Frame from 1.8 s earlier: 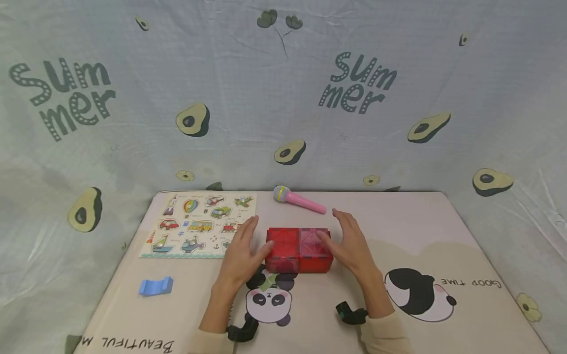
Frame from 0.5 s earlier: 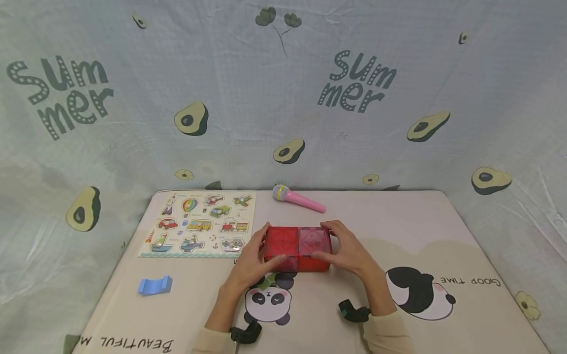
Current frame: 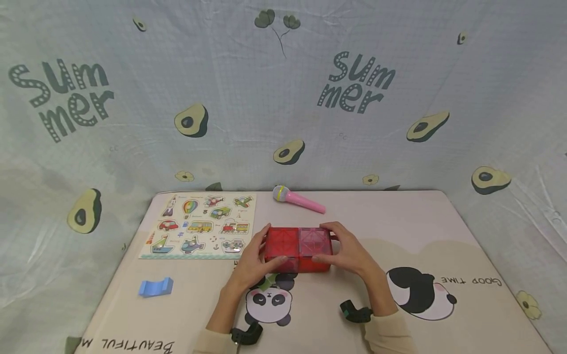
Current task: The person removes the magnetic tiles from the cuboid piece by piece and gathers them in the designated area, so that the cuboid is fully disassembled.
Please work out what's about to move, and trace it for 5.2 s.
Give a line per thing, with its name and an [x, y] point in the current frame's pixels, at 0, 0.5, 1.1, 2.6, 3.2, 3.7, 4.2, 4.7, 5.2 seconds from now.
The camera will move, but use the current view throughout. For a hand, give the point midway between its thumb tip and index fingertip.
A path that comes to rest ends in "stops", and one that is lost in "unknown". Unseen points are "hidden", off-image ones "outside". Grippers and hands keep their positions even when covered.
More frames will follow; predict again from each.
pink square magnetic tile: [315, 242] [315, 242] [315, 241] [316, 240] [315, 239] [316, 238] [317, 234] [324, 224] [327, 216]
right hand: [312, 241] [313, 240] [312, 241] [315, 240] [316, 239] [316, 238] [319, 233] [328, 221] [333, 216]

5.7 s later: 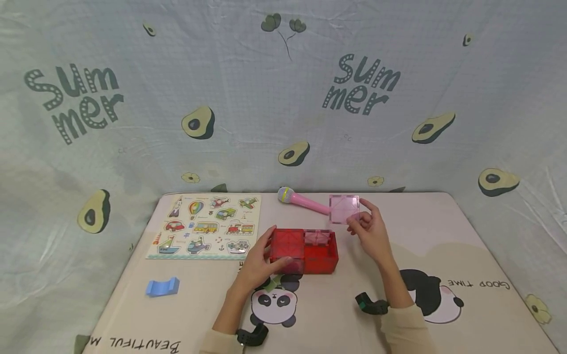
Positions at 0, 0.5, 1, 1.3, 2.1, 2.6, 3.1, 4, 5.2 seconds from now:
pink square magnetic tile: [345, 208] [353, 206] [360, 204] [359, 205] [357, 208] stops
right hand: [350, 209] [359, 207] [366, 205] [366, 205] [363, 209] [361, 210] [360, 210] [360, 205] [345, 216]

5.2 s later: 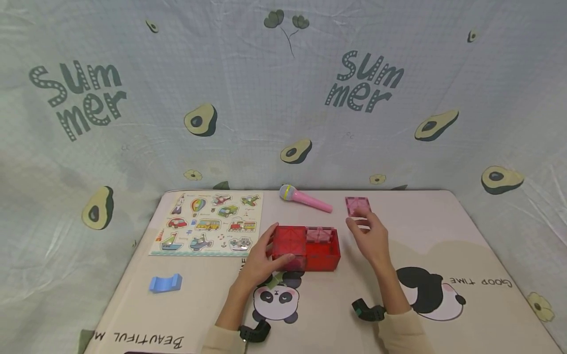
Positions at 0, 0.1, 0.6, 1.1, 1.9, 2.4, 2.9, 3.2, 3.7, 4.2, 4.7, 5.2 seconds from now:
right hand: [347, 214] [345, 216] [336, 222] [329, 230] [328, 235] [333, 235] [338, 238] [340, 238] [345, 236] stops

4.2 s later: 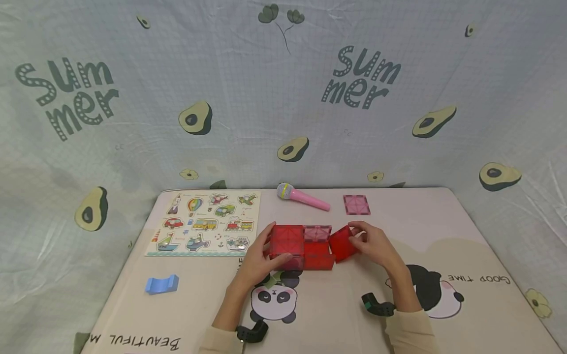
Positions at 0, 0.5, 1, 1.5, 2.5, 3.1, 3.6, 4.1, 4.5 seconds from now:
red square magnetic tile: [343, 243] [343, 242] [343, 241] [343, 238] [366, 215] [381, 208] [386, 206] stops
right hand: [346, 233] [342, 234] [343, 235] [343, 232] [369, 211] [385, 203] [392, 201] [396, 202] [395, 205]

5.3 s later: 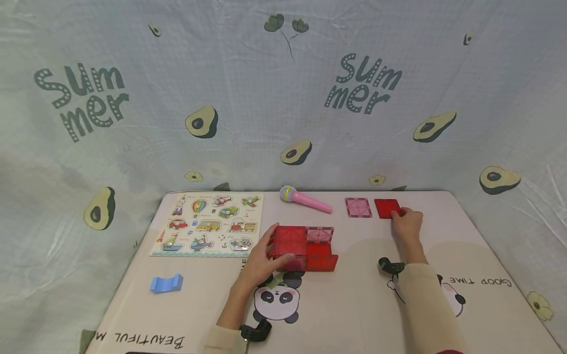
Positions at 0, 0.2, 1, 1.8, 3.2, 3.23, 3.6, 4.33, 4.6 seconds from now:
right hand: [395, 211] [397, 209] [384, 204] [360, 212] [319, 252] [319, 253] [318, 259] [323, 267] [322, 265]

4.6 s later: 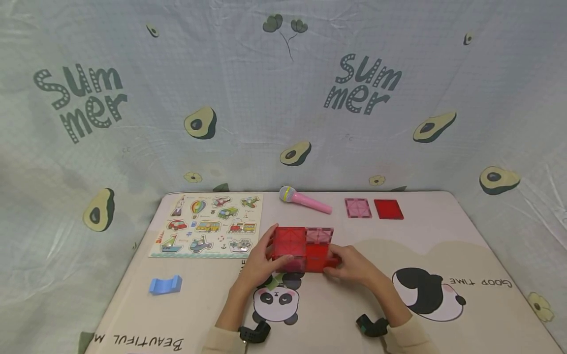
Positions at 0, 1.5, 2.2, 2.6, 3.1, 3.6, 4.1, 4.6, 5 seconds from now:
red square magnetic tile: [322, 264] [324, 261] [327, 256] [328, 250] [331, 244] [340, 236] [350, 230] [371, 219] [389, 211]
right hand: [322, 266] [327, 265] [326, 256] [330, 252] [334, 248] [342, 242] [355, 235] [377, 223] [394, 216]

